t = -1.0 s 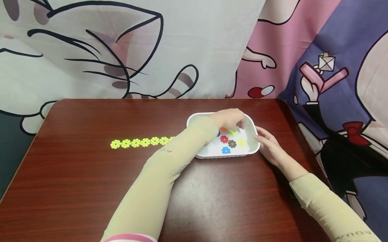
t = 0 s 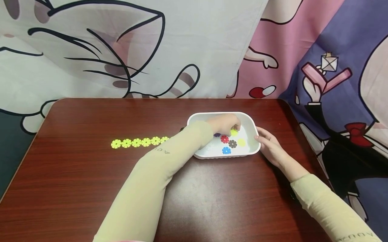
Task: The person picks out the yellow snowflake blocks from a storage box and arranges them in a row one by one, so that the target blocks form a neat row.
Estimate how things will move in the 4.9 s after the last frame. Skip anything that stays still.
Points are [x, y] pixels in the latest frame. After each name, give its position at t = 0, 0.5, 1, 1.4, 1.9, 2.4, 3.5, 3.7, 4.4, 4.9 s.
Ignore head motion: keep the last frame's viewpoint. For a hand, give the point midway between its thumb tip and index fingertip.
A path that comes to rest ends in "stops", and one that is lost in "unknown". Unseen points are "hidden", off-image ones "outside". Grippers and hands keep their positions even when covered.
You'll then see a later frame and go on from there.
yellow snowflake block: [234, 132] [233, 134] [232, 134] [230, 133] [232, 125] [223, 117] [173, 121] [166, 125] [131, 136] [114, 142]
left hand: [234, 133] [234, 135] [232, 135] [233, 131] [234, 123] [222, 113] [169, 119] [160, 123] [126, 134] [109, 141]

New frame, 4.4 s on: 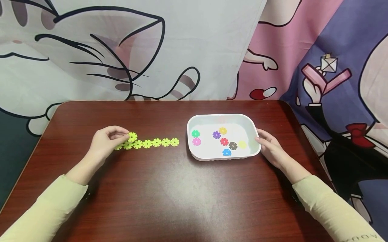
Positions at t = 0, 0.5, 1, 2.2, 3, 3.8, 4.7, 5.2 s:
yellow snowflake block: [132, 137] [116, 143] [109, 144] [109, 146] [108, 146] hidden [108, 146] [108, 146]
left hand: [127, 135] [111, 142] [105, 143] [102, 144] [101, 142] [125, 132] [168, 123] [190, 119]

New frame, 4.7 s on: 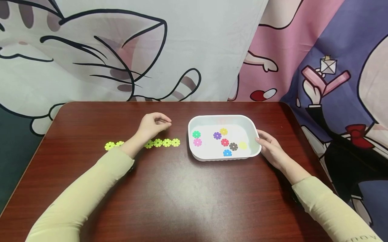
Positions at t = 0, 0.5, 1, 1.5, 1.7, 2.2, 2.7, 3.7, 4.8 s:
left hand: [169, 123] [191, 120] [212, 118] [230, 120] [235, 124] [243, 132] [247, 138] [244, 146] [244, 145]

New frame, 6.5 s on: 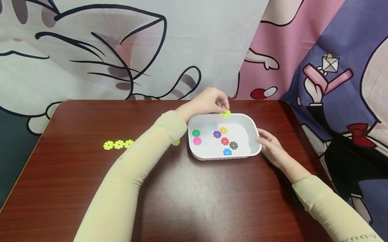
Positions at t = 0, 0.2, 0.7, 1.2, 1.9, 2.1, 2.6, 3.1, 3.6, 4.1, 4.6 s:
yellow snowflake block: [226, 114] [218, 111] [195, 108] [175, 109] [148, 117] [142, 119] [127, 125] [111, 131] [102, 137] [96, 141] [97, 144]
left hand: [227, 110] [219, 107] [195, 104] [174, 106] [145, 114] [139, 116] [122, 123] [107, 129] [98, 135] [92, 140] [94, 141]

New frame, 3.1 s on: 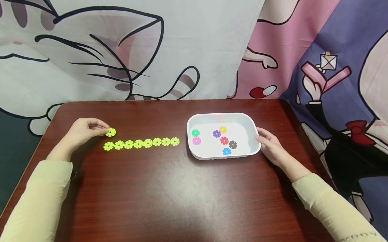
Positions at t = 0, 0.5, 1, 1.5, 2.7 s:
yellow snowflake block: [111, 132] [102, 138] [96, 142] [97, 145] [98, 147]
left hand: [107, 130] [98, 136] [92, 141] stops

